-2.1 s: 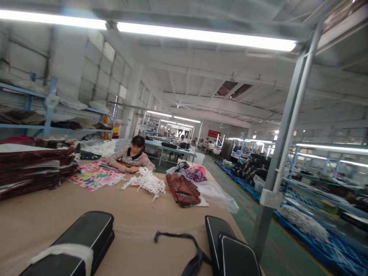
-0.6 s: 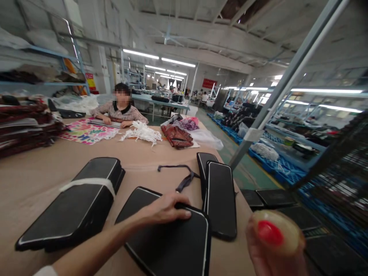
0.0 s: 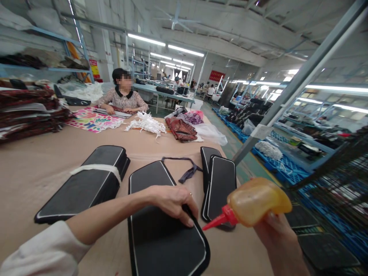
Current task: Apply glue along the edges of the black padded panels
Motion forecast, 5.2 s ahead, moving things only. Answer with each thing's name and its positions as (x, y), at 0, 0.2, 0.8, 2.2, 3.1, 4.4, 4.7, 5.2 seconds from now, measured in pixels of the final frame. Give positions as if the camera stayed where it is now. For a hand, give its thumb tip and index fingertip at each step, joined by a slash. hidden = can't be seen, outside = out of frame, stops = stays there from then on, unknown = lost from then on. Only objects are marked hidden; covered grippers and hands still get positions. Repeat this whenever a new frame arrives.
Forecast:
black padded panel with white edging: (163, 226) (162, 230) (159, 235) (158, 219) (158, 221) (155, 220) (154, 217) (152, 208)
amber glue bottle with red nozzle: (253, 203) (245, 202) (238, 200) (250, 206) (250, 208) (247, 217) (249, 219) (249, 220)
left hand: (192, 228)/(197, 226) (191, 233)/(196, 232) (189, 236)/(194, 238) (185, 206)/(186, 208) (182, 198)/(184, 200) (181, 192)/(180, 195) (181, 190)/(180, 193) (178, 183)/(176, 186)
right hand: (266, 208)/(260, 187) (258, 207)/(249, 181) (250, 207)/(241, 176) (255, 210)/(257, 195) (256, 214)/(260, 202) (253, 222)/(256, 207) (255, 225)/(257, 209) (251, 225)/(258, 217)

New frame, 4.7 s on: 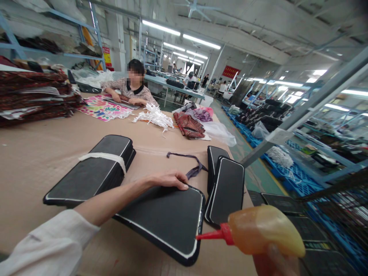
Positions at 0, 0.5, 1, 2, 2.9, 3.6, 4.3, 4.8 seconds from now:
black padded panel with white edging: (158, 215) (156, 205) (163, 202) (164, 210) (157, 217) (161, 221) (167, 218) (171, 216)
amber glue bottle with red nozzle: (260, 232) (262, 234) (264, 228) (269, 215) (257, 215) (249, 217) (243, 220) (241, 221)
left hand: (188, 191)/(186, 193) (185, 182)/(182, 185) (184, 174)/(181, 178) (182, 171)/(179, 175) (182, 174)/(179, 178) (183, 175)/(178, 180) (183, 173)/(178, 176) (184, 169)/(179, 173)
right hand: (269, 240)/(271, 222) (266, 241)/(272, 232) unknown

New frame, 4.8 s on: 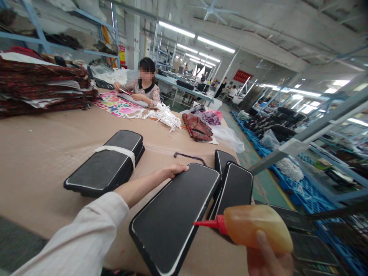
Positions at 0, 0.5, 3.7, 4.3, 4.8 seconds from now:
black padded panel with white edging: (177, 213) (178, 209) (177, 201) (178, 202) (176, 199)
amber glue bottle with red nozzle: (253, 227) (250, 230) hidden hidden (296, 252)
left hand: (192, 169)/(188, 172) (188, 167)/(186, 169) (182, 210)/(184, 197) (185, 200)/(188, 182) (188, 185)/(194, 184)

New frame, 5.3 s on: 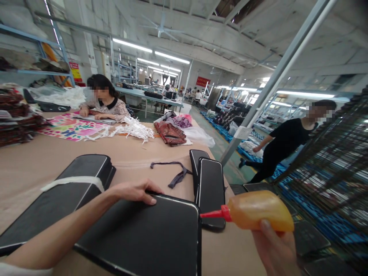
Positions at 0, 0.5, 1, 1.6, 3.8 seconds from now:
black padded panel with white edging: (147, 234) (142, 241) (139, 239) (140, 232) (145, 223)
amber glue bottle with red nozzle: (256, 211) (255, 216) (254, 219) (253, 223) hidden
left hand: (156, 205)/(166, 202) (155, 208)/(168, 205) (152, 204)/(164, 201) (151, 200)/(163, 197) (155, 193)/(164, 190)
right hand: (261, 217)/(264, 203) (260, 224)/(263, 207) (259, 230)/(258, 214) (257, 235)/(261, 209) unknown

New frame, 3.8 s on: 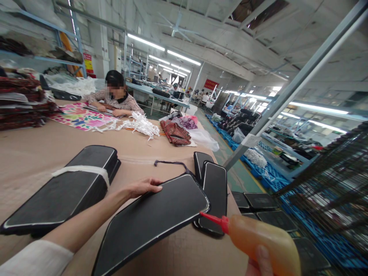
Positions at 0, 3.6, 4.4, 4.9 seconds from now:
black padded panel with white edging: (151, 219) (168, 212) (165, 206) (165, 213)
left hand: (163, 191)/(171, 189) (172, 185)/(172, 188) (171, 180)/(168, 183) (169, 191)/(176, 186)

